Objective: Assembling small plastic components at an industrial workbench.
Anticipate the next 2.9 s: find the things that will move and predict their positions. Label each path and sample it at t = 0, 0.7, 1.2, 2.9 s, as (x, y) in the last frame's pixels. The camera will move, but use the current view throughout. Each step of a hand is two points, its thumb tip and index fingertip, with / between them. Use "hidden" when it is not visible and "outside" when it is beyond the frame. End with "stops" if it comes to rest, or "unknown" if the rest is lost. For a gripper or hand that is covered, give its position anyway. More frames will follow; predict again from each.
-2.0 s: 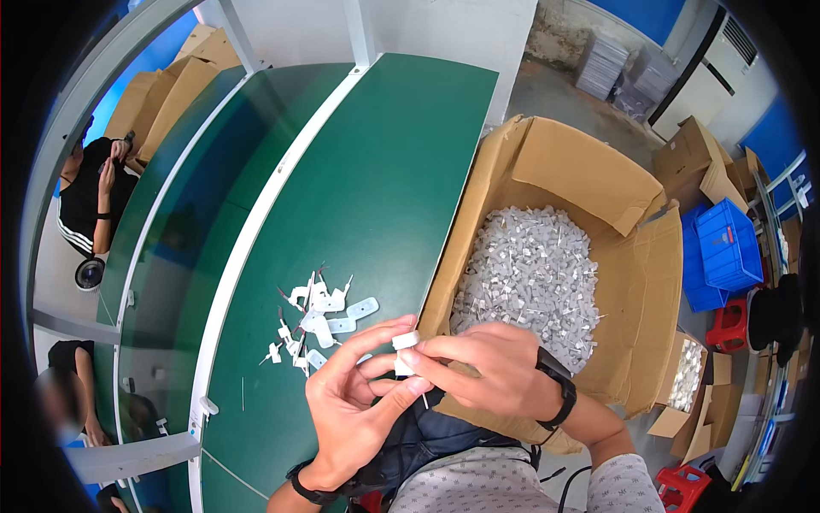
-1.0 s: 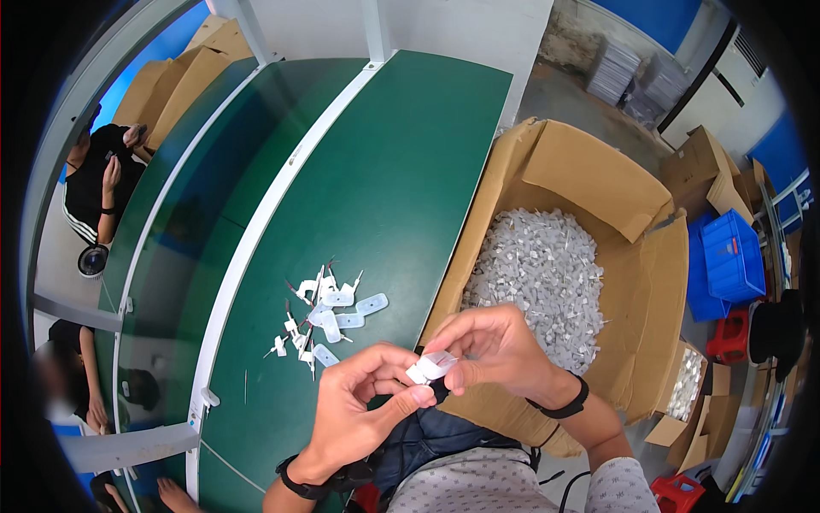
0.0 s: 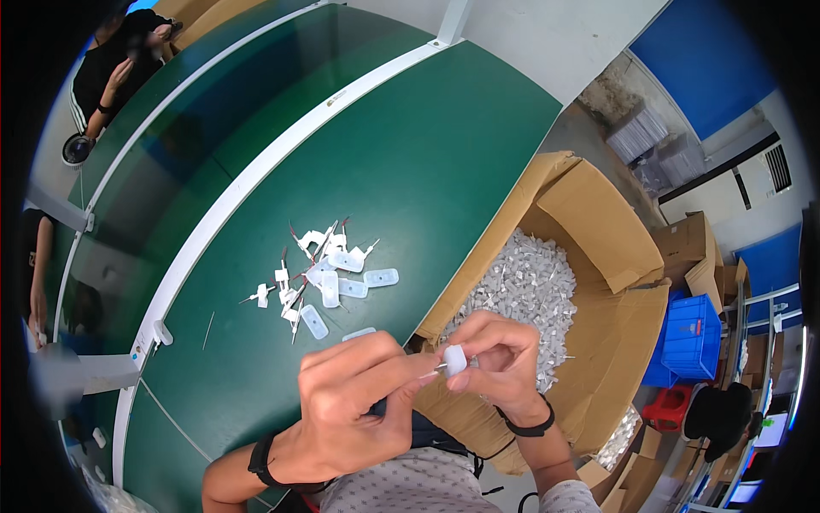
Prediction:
white plastic component with wires: (452, 360) (410, 392) (412, 388) hidden
left hand: (415, 369)/(434, 360) (401, 378)/(397, 384) (388, 376)/(404, 381) unknown
right hand: (445, 380)/(452, 349) (435, 404)/(444, 383) (430, 398)/(436, 376) (522, 361)/(523, 360)

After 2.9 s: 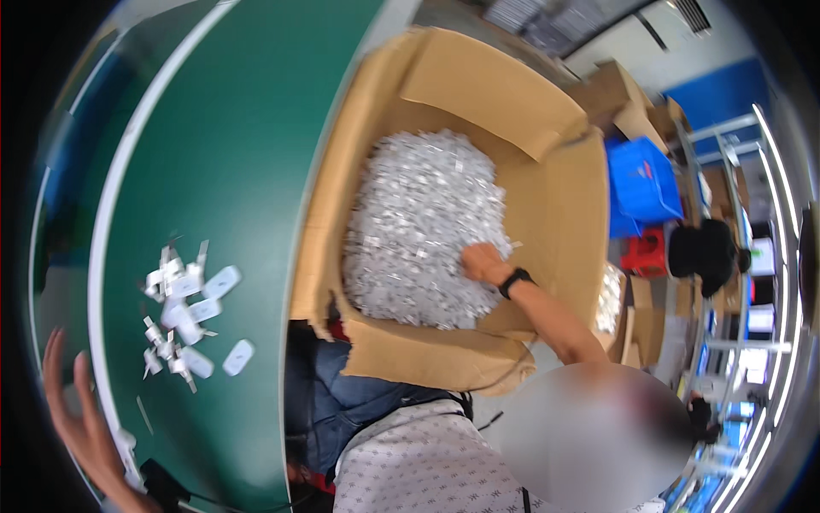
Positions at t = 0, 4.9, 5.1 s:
right hand: (482, 271)/(483, 269) (488, 185)/(486, 185) (356, 316)/(362, 287)

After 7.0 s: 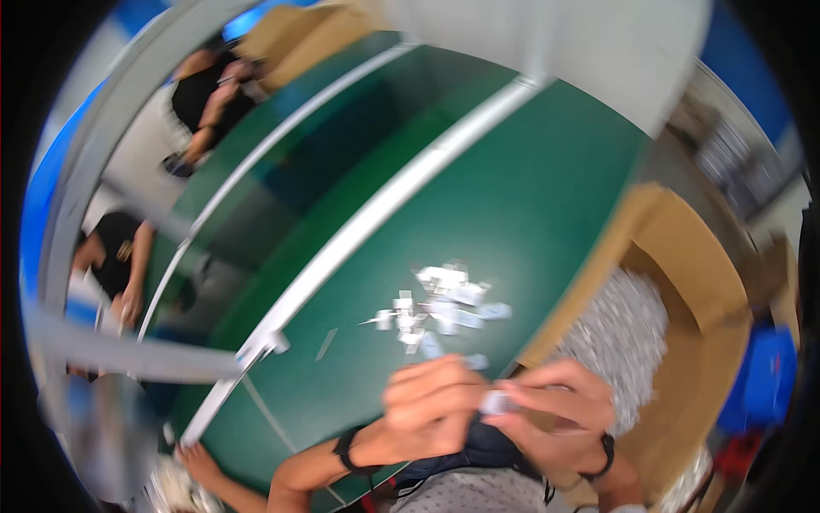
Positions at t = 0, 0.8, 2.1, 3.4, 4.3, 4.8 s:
white plastic component with wires: hidden hidden hidden (499, 412) (264, 261) (264, 290)
left hand: (470, 391)/(491, 390) (327, 273)/(308, 248) (495, 434)/(504, 417) (508, 405)/(509, 401) (245, 256)/(241, 266) unknown
right hand: (494, 412)/(508, 391) (665, 356)/(673, 354) (630, 366)/(638, 363) (529, 426)/(540, 416) (642, 395)/(645, 392) (639, 384)/(641, 383)

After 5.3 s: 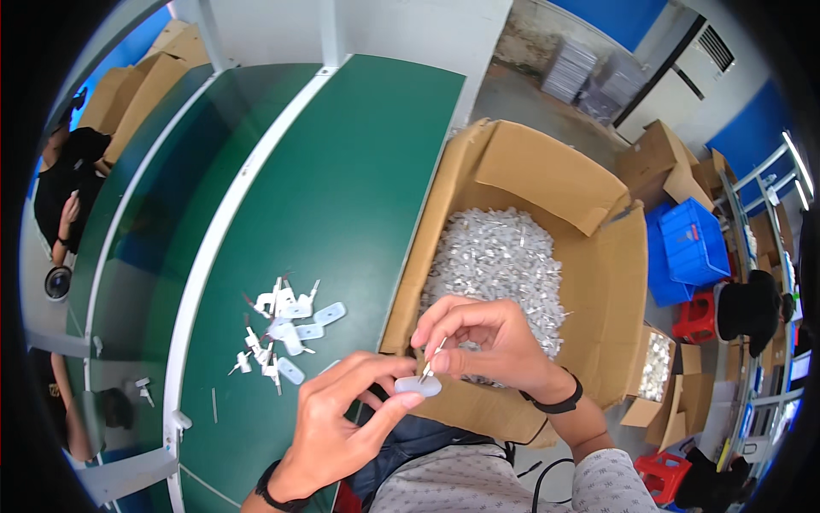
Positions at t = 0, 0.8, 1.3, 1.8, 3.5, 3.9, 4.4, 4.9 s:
white plastic component with wires: (419, 382) (372, 381) (360, 412) (350, 425) (143, 379) stops
left hand: (410, 397)/(405, 362) (340, 395)/(328, 374) (347, 411)/(348, 402) (342, 413)/(342, 412) (309, 355)/(300, 346) (418, 425)/(412, 410) (395, 445)/(397, 406) (378, 435)/(382, 400)
right hand: (438, 361)/(432, 350) (377, 390)/(366, 369) (369, 415)/(360, 394) (359, 433)/(354, 407) (402, 243)/(399, 235) (450, 235)/(454, 238) (595, 206)/(587, 220) (541, 306)/(544, 300)

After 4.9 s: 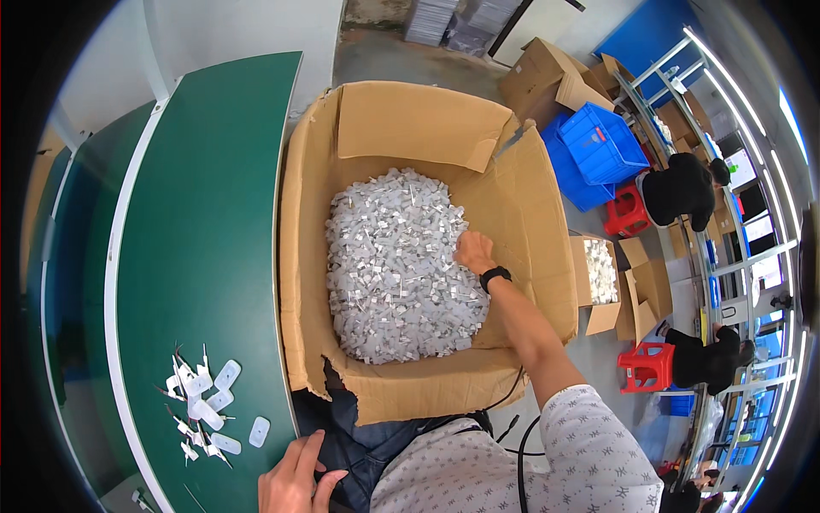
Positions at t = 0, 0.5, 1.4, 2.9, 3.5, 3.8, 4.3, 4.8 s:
white plastic component with wires: hidden (410, 253) (295, 454) (188, 469) (145, 492) (134, 497) stops
white plastic component with wires: hidden hidden hidden hidden hidden hidden (419, 255) (334, 431)
left hand: (336, 471)/(321, 436) (327, 465)/(311, 428) (276, 459)/(275, 456) (182, 434)/(180, 432) (111, 467)/(91, 457) (212, 474)/(186, 438) (250, 473)/(226, 440) (307, 463)/(298, 455)
right hand: (459, 257)/(460, 250) (413, 262)/(417, 244) (311, 472)/(287, 447) (353, 373)/(316, 320) (482, 190)/(483, 196) (447, 257)/(460, 255) (433, 250)/(437, 248) (331, 466)/(292, 434)

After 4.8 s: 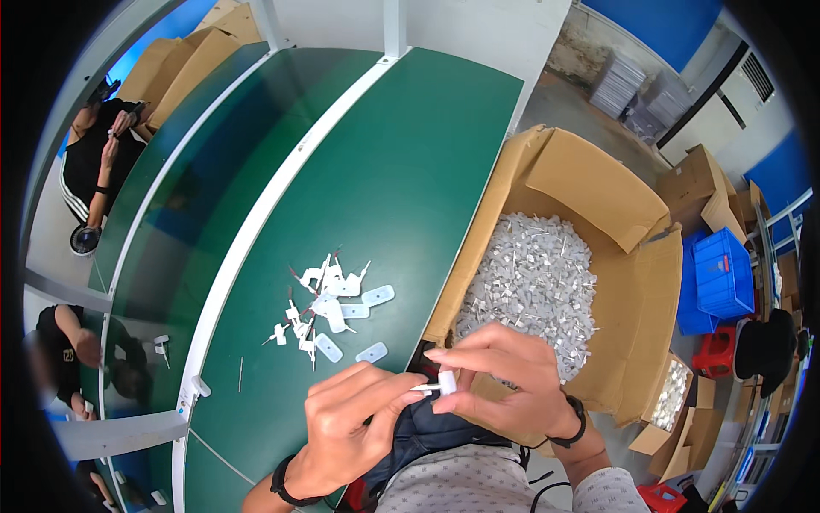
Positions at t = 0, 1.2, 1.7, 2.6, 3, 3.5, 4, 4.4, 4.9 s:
white plastic component with wires: (442, 383) (375, 420) (391, 385) (182, 332) stops
white plastic component with wires: hidden hidden hidden hidden hidden hidden hidden (571, 295) (409, 266)
left hand: (416, 392)/(418, 379) (383, 399)/(377, 396) (381, 381)/(380, 368) (199, 304)/(187, 296) (398, 480)/(416, 439) (412, 460)/(421, 423) (403, 452)/(410, 416) (414, 424)/(425, 392) (379, 288)/(375, 242)
right hand: (440, 402)/(437, 357) (396, 415)/(396, 389) (395, 408)/(402, 357) (529, 219)/(525, 195) (618, 286)/(617, 291) (592, 317)/(592, 315) (597, 305)/(601, 306) (585, 294)/(579, 300) (434, 262)/(427, 269)

